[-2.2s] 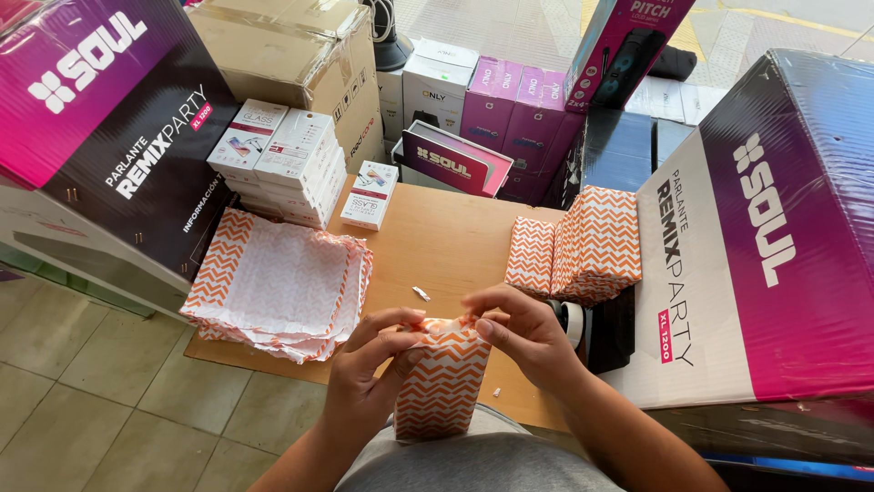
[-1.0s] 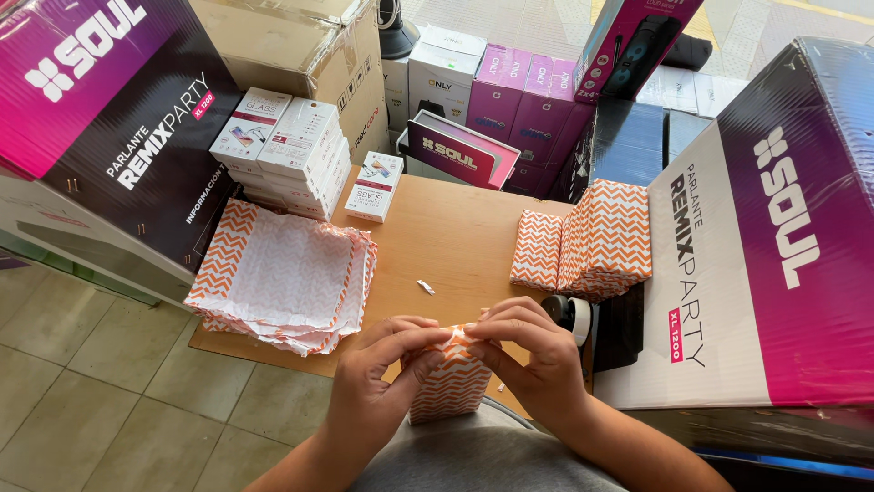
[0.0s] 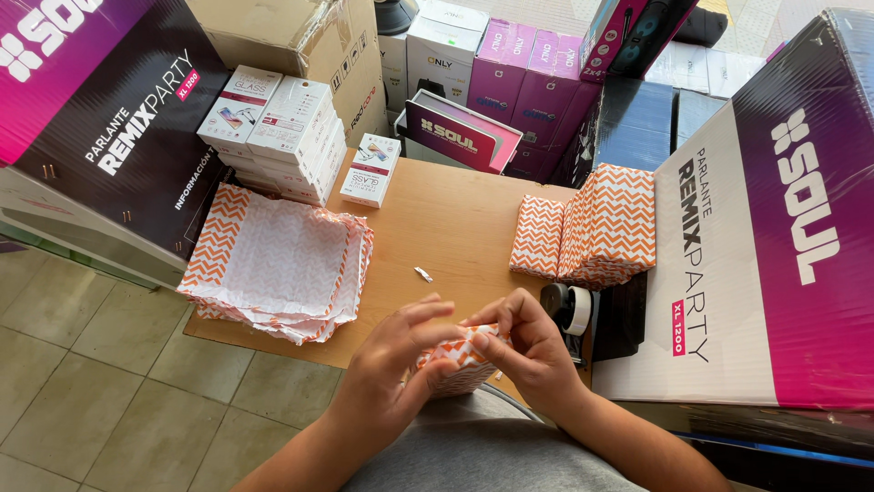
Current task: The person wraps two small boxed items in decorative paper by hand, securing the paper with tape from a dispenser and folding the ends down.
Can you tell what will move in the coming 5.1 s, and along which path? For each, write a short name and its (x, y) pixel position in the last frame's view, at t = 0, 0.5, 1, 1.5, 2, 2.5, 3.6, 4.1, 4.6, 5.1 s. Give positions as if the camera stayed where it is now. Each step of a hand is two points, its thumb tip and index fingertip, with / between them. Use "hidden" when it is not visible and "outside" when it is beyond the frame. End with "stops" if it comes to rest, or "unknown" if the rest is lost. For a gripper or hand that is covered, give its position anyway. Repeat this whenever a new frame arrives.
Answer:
small box wrapped in orange chevron paper: (457, 359) (453, 333) (476, 346) (479, 363) (468, 366) (453, 341) (422, 338) (451, 343) (474, 307) (514, 250)
left hand: (443, 357)/(448, 333) (428, 364)/(449, 350) (442, 368)/(461, 359) (444, 386)/(466, 378) (441, 384)/(461, 374) (427, 357)/(452, 357) (425, 363)/(426, 360) (440, 367)/(436, 357) (463, 417)/(461, 306) (492, 257)/(488, 239)
right hand: (478, 340)/(506, 335) (542, 335)/(543, 321) (573, 371)/(569, 373) (579, 355)/(579, 365) (524, 389)/(520, 390) (493, 389)/(480, 385) (448, 348)/(465, 353) (461, 359)/(470, 337) (497, 366)/(502, 333) (528, 411)/(536, 375)

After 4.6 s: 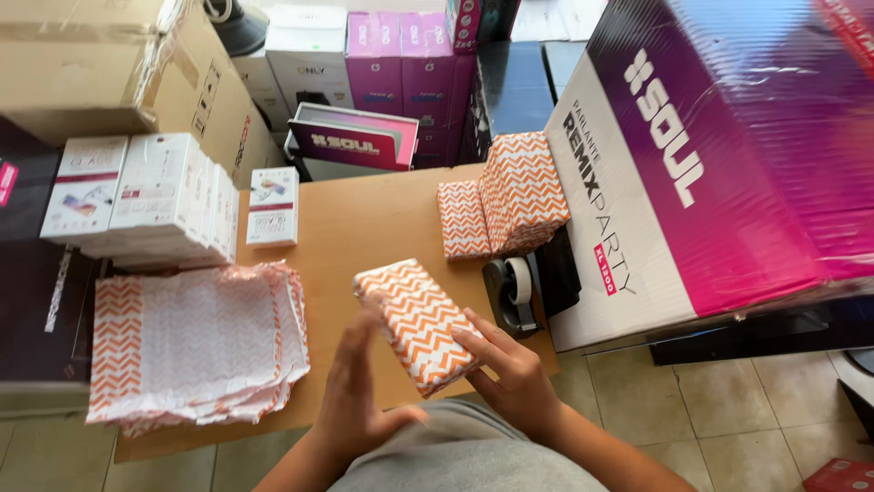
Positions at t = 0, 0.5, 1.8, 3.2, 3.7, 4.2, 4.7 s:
small box wrapped in orange chevron paper: (417, 325) (441, 245) (463, 220) stops
white tempered glass box: (272, 206) (272, 206) (272, 206) (343, 318) (334, 341) (331, 328) (430, 319)
orange chevron wrapping paper sheet: (194, 342) (194, 342) (194, 342) (220, 336) (156, 338) (201, 321) (245, 309)
left hand: (442, 435)/(403, 330) (423, 257)/(413, 240) (363, 333)/(368, 324) (154, 394)/(144, 405) (75, 418)/(74, 403) (206, 423)/(197, 411) (276, 402)/(270, 374)
right hand: (459, 370)/(452, 337) (503, 393)/(499, 358) (451, 399)/(441, 391) (340, 353)/(371, 310) (334, 386)/(375, 342) (337, 375)/(357, 331) (441, 370)/(458, 319)

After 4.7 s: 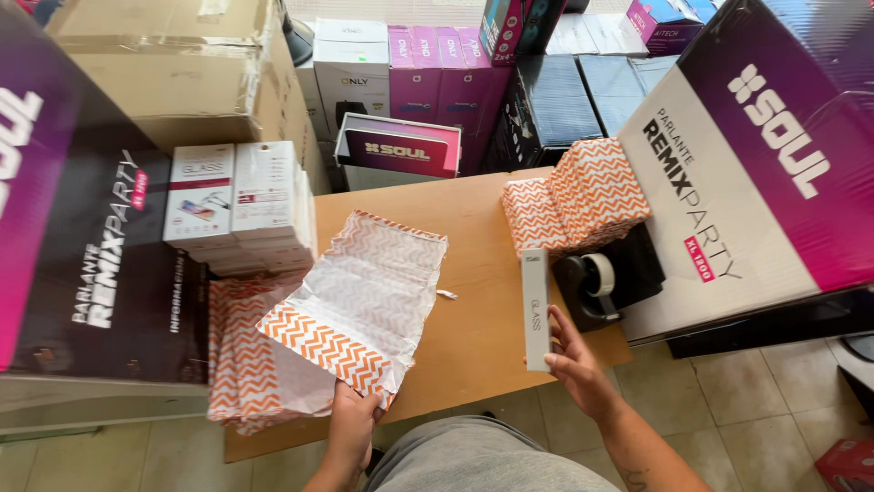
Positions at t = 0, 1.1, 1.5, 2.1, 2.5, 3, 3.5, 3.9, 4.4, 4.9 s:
white tempered glass box: (535, 309) (472, 332) (462, 342) (473, 334) (468, 332) (465, 339) (485, 335) (474, 339) stops
orange chevron wrapping paper sheet: (361, 303) (469, 331) (475, 331) (470, 316) (470, 317) (467, 322) (477, 325) (471, 329) stops
left hand: (383, 394)/(371, 368) (477, 414)/(485, 373) (469, 409)/(475, 385) (455, 362)/(447, 364) (455, 369)/(448, 369) (442, 388)/(420, 370) (471, 365)/(452, 345) stops
right hand: (551, 355)/(552, 309) (512, 353)/(476, 301) (495, 351)/(463, 315) (504, 340)/(472, 316) (494, 339)/(475, 317) (497, 339)/(474, 320) (527, 329)/(509, 298) (598, 314)/(600, 309) (615, 333)/(610, 338) (539, 352)/(535, 350)

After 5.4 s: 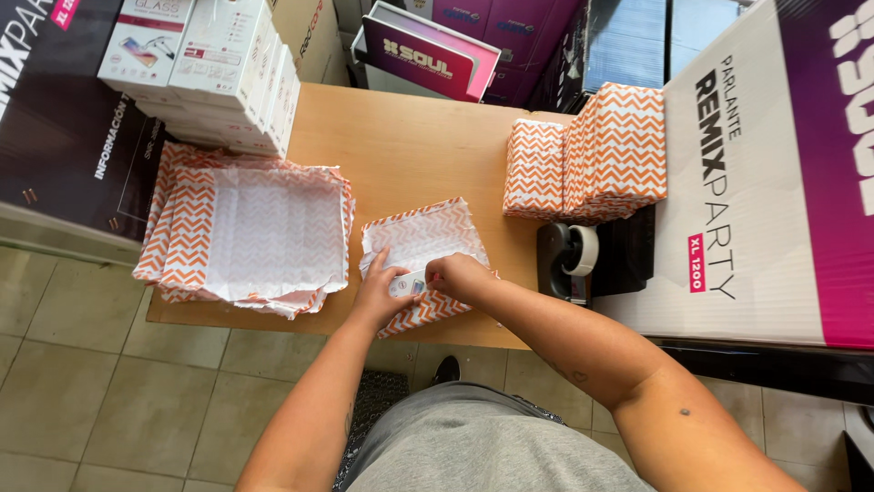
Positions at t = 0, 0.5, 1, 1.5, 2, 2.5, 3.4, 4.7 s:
white tempered glass box: (421, 280) (420, 284) (435, 280) (435, 279) (434, 281) (437, 303) hidden hidden
orange chevron wrapping paper sheet: (426, 260) (427, 260) (427, 265) (428, 263) (428, 265) (437, 292) (456, 306) (427, 264)
left hand: (420, 301)/(409, 275) (422, 302)/(412, 278) (422, 303)/(412, 279) (420, 304)/(411, 280) (419, 302)/(411, 279) (401, 247)/(392, 239) (423, 291)/(416, 294) (422, 296)/(424, 296)
right hand: (429, 288)/(429, 283) (433, 289)/(433, 286) (467, 286)/(467, 257) (461, 307)/(434, 295) (424, 341)/(421, 288) (460, 351)/(425, 298) (427, 346)/(433, 312) (445, 282)/(437, 282)

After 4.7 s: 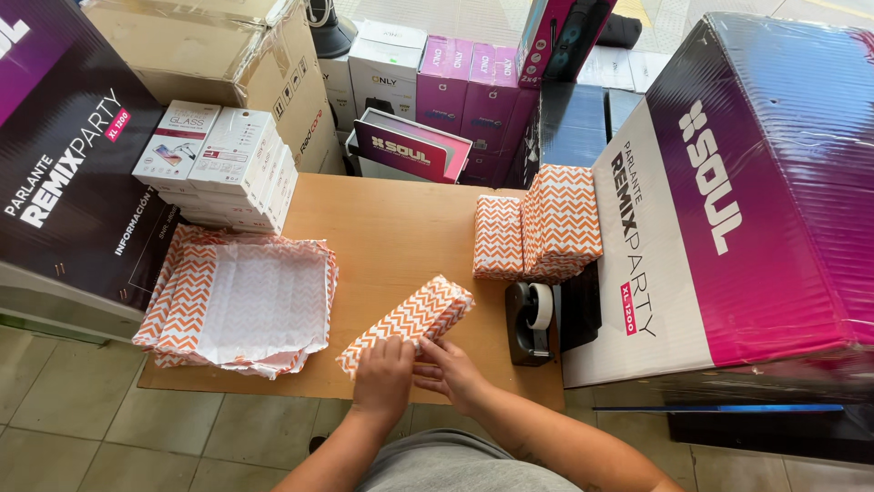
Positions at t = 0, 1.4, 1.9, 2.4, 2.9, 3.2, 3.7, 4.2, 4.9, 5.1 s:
orange chevron wrapping paper sheet: (406, 325) (399, 341) (427, 343) (407, 323) (403, 318) (402, 321) (394, 318) (388, 314) (404, 348) (385, 326)
left hand: (401, 357)/(403, 356) (394, 363)/(394, 353) (417, 367)/(416, 353) (403, 348)/(404, 334) (406, 347)/(402, 333) (408, 353)/(403, 338) (404, 352)/(395, 345) (406, 356)/(389, 353) (371, 340)/(379, 335) (373, 366)/(370, 341)
right hand: (421, 341)/(416, 343) (559, 357)/(569, 343) (549, 357)/(552, 370) (478, 369)/(479, 373) (442, 321)/(443, 322) (442, 318)/(442, 314) (453, 318)/(460, 300) (427, 348)/(432, 297) (417, 323)/(424, 318) (412, 320)/(423, 305)

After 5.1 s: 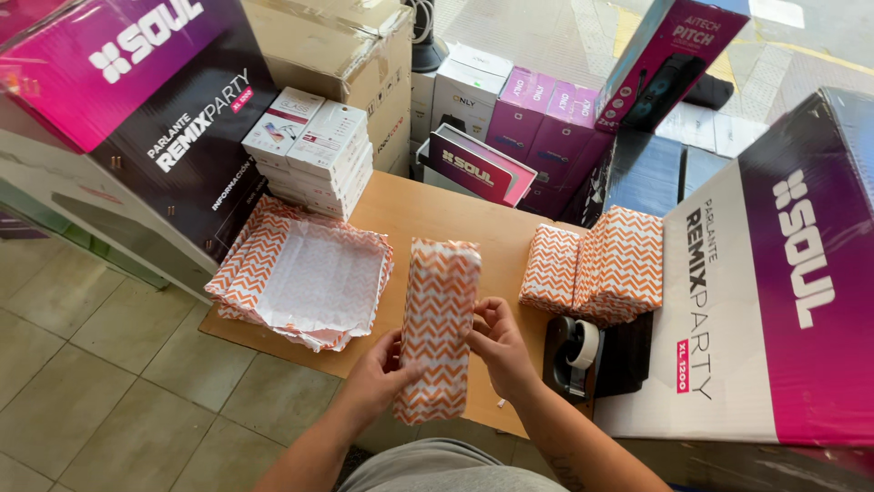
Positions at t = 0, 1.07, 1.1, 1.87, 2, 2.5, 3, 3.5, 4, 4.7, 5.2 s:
white tempered glass box: hidden (350, 347) (346, 346) hidden hidden hidden hidden (424, 385) (422, 386) (332, 396) (314, 379)
orange chevron wrapping paper sheet: (437, 329) (332, 398) (326, 396) (250, 397) (249, 397) (257, 400) (353, 402) (411, 415) (413, 410) (322, 417) (305, 402)
left hand: (421, 364)/(420, 340) (314, 360)/(325, 353) (311, 359)/(321, 352) (245, 360)/(261, 349) (240, 359)/(257, 352) (276, 384)/(281, 375) (344, 364)/(339, 365) (399, 360)/(421, 352) (403, 366)/(418, 327) (301, 371)/(308, 371) (307, 345)/(327, 323)
right hand: (464, 330)/(476, 318) (375, 373)/(370, 356) (371, 372)/(365, 355) (294, 374)/(304, 365) (295, 374)/(311, 366) (291, 389)/(292, 386) (402, 393)/(406, 388) (459, 417)/(462, 414) (457, 414)/(460, 411) (369, 419)/(374, 414) (343, 411)/(345, 407)

